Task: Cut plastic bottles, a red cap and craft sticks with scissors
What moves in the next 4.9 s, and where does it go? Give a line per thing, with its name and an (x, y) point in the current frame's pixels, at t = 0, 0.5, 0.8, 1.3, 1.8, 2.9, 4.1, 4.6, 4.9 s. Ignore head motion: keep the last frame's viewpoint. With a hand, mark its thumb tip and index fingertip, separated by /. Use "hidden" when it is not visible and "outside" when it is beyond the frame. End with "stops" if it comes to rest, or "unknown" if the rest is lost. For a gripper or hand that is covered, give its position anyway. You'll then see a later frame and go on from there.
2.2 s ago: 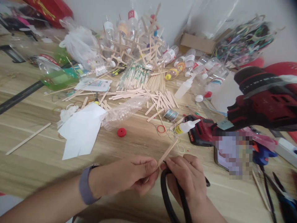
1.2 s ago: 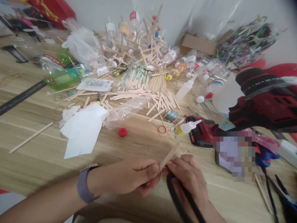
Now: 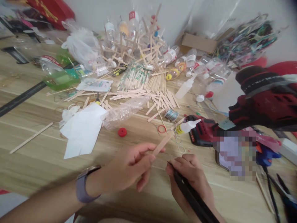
flat wooden craft stick: (156, 152) (161, 155) (159, 156) (158, 158) hidden (160, 157) (159, 153) (158, 155) (151, 149)
black loop-handled scissors: (185, 186) (179, 181) (177, 179) (178, 166) (174, 173) (178, 179) (174, 176) (178, 173) (198, 153)
left hand: (156, 152)/(161, 154) (157, 162)/(151, 170) (154, 161)/(150, 169) (151, 171)/(159, 164) unknown
right hand: (169, 164)/(166, 166) (170, 165)/(162, 164) (170, 164)/(162, 161) (164, 160)/(165, 172) (170, 160)/(159, 158) (168, 164)/(162, 167) (171, 163)/(159, 158) (176, 163)/(160, 156) (174, 152)/(174, 154)

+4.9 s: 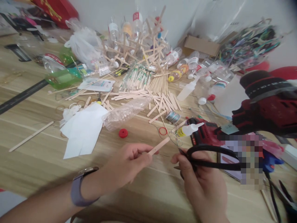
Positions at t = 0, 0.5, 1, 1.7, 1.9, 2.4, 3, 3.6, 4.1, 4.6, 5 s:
flat wooden craft stick: (152, 152) (155, 155) (155, 157) (154, 157) (154, 156) (154, 156) (156, 157) (162, 162) (155, 148) (158, 156) (157, 157)
black loop-handled scissors: (200, 157) (180, 174) (179, 174) (178, 174) (178, 174) (178, 173) (178, 174) (179, 166) (189, 166) (180, 181) (179, 180)
left hand: (155, 154)/(160, 156) (157, 160)/(159, 165) (158, 161)/(158, 165) (159, 162)/(158, 167) (159, 162)/(157, 167) (158, 163)/(158, 166) (151, 165)/(157, 166) (163, 175)/(165, 163) (158, 148)/(156, 154) (159, 157)/(154, 167) (157, 161)/(155, 170)
right hand: (176, 155)/(175, 158) (177, 162)/(162, 157) (172, 163)/(161, 156) (175, 162)/(162, 157) (174, 162)/(162, 156) (174, 162)/(161, 156) (172, 164)/(160, 160) (165, 161)/(163, 173) (171, 160)/(169, 160) (173, 167)/(166, 162) (172, 165)/(163, 158)

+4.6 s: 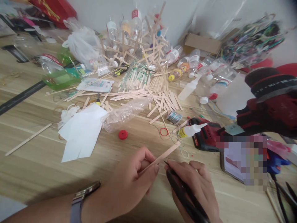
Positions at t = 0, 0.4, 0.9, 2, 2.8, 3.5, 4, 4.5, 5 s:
flat wooden craft stick: (159, 159) (158, 161) (158, 163) (161, 160) (159, 157) (161, 162) (159, 161) (152, 150) (155, 153)
black loop-handled scissors: (183, 187) (182, 186) (181, 185) (182, 189) (182, 183) (181, 172) (180, 186) (178, 183) (178, 183)
left hand: (160, 161)/(154, 171) (159, 165)/(156, 174) (155, 169)/(155, 177) (158, 165)/(164, 158) (157, 159)/(151, 167) (153, 173)/(156, 183) (154, 167)/(156, 172) (150, 154)/(153, 153) (153, 153)/(150, 160)
right hand: (175, 172)/(167, 166) (174, 170)/(165, 162) (173, 172)/(165, 162) (176, 173)/(164, 164) (177, 169)/(165, 161) (166, 167)/(163, 172) (177, 171)/(163, 164) (173, 170)/(163, 163) (172, 168)/(163, 160)

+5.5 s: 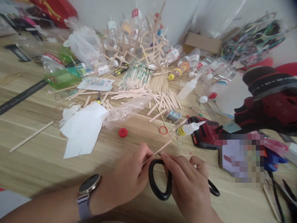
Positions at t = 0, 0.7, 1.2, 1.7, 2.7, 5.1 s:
flat wooden craft stick: (155, 154) (146, 140) (144, 136) (142, 136) (140, 134) (139, 130)
black loop-handled scissors: (175, 175) (168, 166) (167, 172) stops
left hand: (153, 159)/(152, 163) (143, 140)/(144, 143) (141, 139)/(140, 145) (141, 139)/(142, 142) (142, 135)/(143, 139) (140, 132)/(145, 139)
right hand: (170, 163)/(160, 155) (158, 167)/(159, 170) outside unknown

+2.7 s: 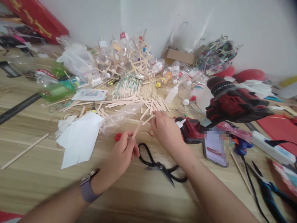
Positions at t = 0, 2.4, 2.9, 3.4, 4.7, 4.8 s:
flat wooden craft stick: (134, 136) (133, 132) (134, 133) (142, 142) stops
long thin bamboo skewer: (159, 128) hidden hidden (175, 168) stops
left hand: (136, 136)/(137, 140) (135, 134)/(139, 140) (136, 134)/(140, 137) (142, 145)/(148, 144) (140, 147)/(139, 156) (140, 147)/(140, 153)

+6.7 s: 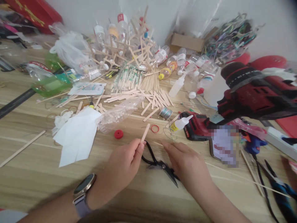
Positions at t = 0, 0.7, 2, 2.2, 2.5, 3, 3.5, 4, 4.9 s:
flat wooden craft stick: (142, 140) (139, 136) (146, 145) (147, 146) (148, 147) (152, 152) (154, 154) (153, 158) (155, 156)
black loop-handled scissors: (163, 166) (159, 172) (165, 152) (166, 164) (164, 166) (166, 160) (167, 176) (165, 179) (167, 178)
long thin bamboo skewer: (211, 165) (196, 161) stops
left hand: (142, 143)/(144, 152) (141, 138)/(140, 151) (148, 144)/(143, 156) (149, 147)/(144, 158) (150, 150)/(145, 157) (153, 150)/(147, 166) (156, 153)/(149, 172) (156, 155)/(145, 175) (157, 154)/(147, 174)
right hand: (172, 149)/(161, 144) (160, 173)/(161, 174) (159, 151)/(158, 154) (160, 154)/(156, 156) (160, 155)/(154, 156) (159, 156)/(157, 160) (163, 159)/(157, 162) (163, 163)/(158, 166) (163, 160)/(158, 164)

